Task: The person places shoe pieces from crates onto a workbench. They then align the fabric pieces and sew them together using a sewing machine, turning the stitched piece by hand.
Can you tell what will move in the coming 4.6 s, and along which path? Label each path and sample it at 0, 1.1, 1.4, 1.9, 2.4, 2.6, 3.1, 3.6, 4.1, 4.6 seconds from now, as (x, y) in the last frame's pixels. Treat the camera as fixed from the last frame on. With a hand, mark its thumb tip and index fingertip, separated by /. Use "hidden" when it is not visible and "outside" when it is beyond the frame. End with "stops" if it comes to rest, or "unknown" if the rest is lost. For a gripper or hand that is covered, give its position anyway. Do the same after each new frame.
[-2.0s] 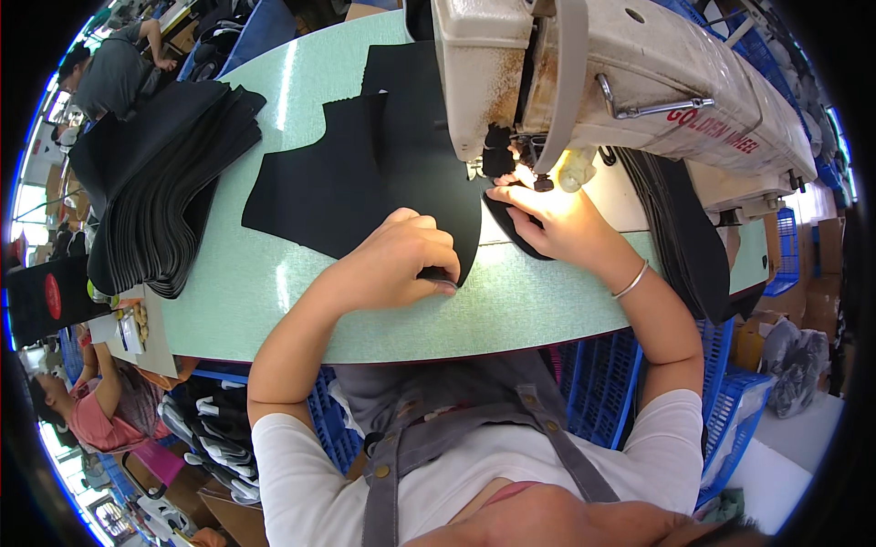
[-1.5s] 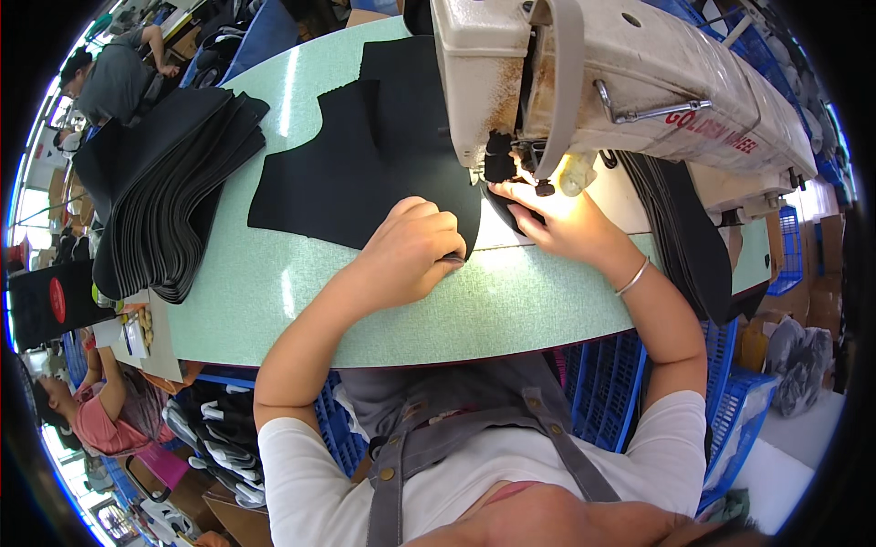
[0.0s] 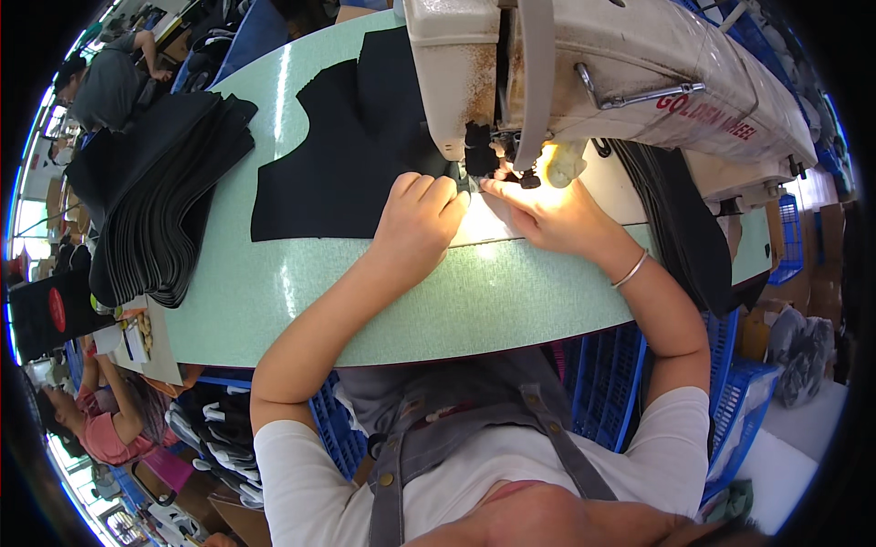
black fabric shoe upper: (359, 150) (359, 143) (364, 143) (364, 149) (360, 150) (360, 147) (368, 158) (366, 152) (370, 165) (376, 167)
left hand: (452, 215)/(462, 203) (434, 202)/(448, 188) (436, 213)/(455, 200) (441, 213)/(462, 199) (456, 202)/(461, 193) (452, 200)/(459, 185) (441, 214)/(452, 202) (434, 209)/(441, 199) (445, 213)/(462, 195) (445, 225)/(462, 205)
right hand: (507, 203)/(493, 189) (508, 168)/(510, 157) (505, 179)/(502, 167) (505, 187)/(506, 178) (499, 187)/(505, 178) (498, 186)/(501, 172) (504, 196)/(506, 181) (504, 192)/(505, 183) (489, 198)/(495, 187) (502, 206)/(499, 198)

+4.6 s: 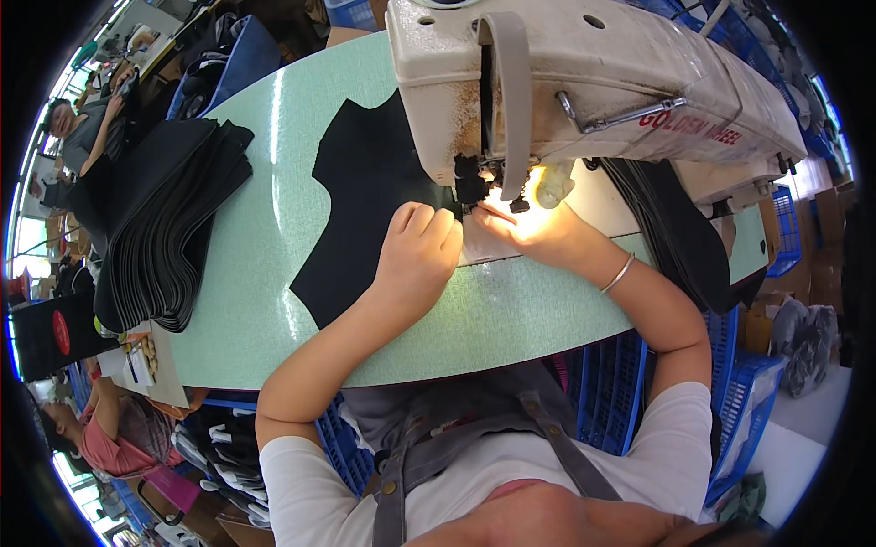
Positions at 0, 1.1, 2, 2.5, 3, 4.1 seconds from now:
black fabric shoe upper: (372, 189) (381, 190) (411, 221) stops
grey stitched fabric bootie: hidden hidden (461, 1) (360, 33) (309, 86) (285, 87)
left hand: (441, 246)/(456, 226) (449, 248)/(460, 227) (477, 76)/(488, 56) (410, 60)/(405, 64) (312, 133)/(330, 135) (376, 92)/(374, 79)
right hand: (496, 225)/(493, 217) (494, 230)/(488, 220) (537, 169)/(538, 150) (540, 163)/(540, 136) (550, 155)/(552, 142) (550, 179)/(553, 175)

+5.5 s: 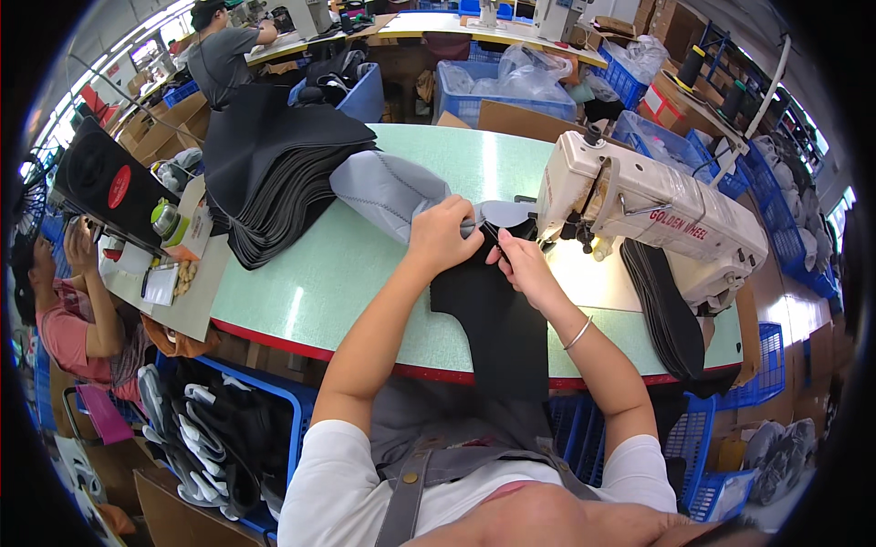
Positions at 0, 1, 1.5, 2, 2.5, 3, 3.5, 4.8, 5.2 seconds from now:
black fabric shoe upper: (495, 308) (495, 308) (486, 276) (491, 219) (484, 242) stops
grey stitched fabric bootie: (397, 196) (393, 187) (328, 264) (371, 343) (410, 328) (454, 335) (441, 358) (734, 387) hidden
black thread snips: (501, 249) (590, 286) (609, 283) stops
left hand: (475, 228)/(466, 221) (455, 215)/(474, 190) (307, 272)/(313, 245) (305, 318)/(288, 289) (324, 303)/(326, 285) (385, 371)/(412, 303) (411, 425)/(449, 338) (494, 418)/(512, 417) (453, 360)/(483, 311)
right hand: (500, 228)/(493, 265) (583, 292)/(589, 273) (535, 327)/(528, 303) (438, 241)/(432, 230) (474, 342)/(474, 331) (533, 302)/(539, 288) (493, 400)/(486, 390) (756, 413)/(748, 417) (752, 336)/(757, 324)

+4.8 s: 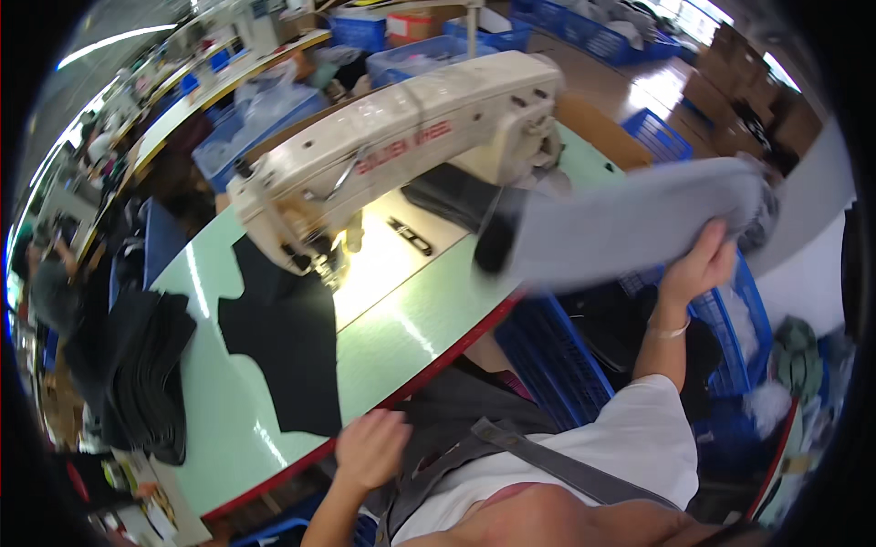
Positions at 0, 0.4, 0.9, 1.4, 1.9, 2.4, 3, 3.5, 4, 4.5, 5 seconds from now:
black fabric shoe upper: (285, 328) (285, 328) (281, 319) (278, 285) (293, 262) (295, 260) (302, 255) (299, 261) (304, 261) (303, 266) (288, 274)
left hand: (409, 439)/(418, 430) (341, 418)/(321, 368) (321, 429)/(317, 372) (326, 349)/(325, 330) (347, 309)/(335, 300) (351, 307)/(338, 288) (329, 302)/(323, 294) (331, 310)/(326, 306) (334, 323)/(328, 300) (340, 322)/(330, 306) (333, 320)/(326, 299)
right hand: (672, 231)/(666, 239) (609, 155)/(606, 140) (377, 247)/(350, 249) (374, 244)/(370, 237) (376, 239)/(366, 236) (370, 233)/(351, 238) (393, 233)/(367, 233) (379, 244)/(379, 242) (402, 243)/(397, 235) (403, 251)/(396, 241) (373, 246)/(355, 244)

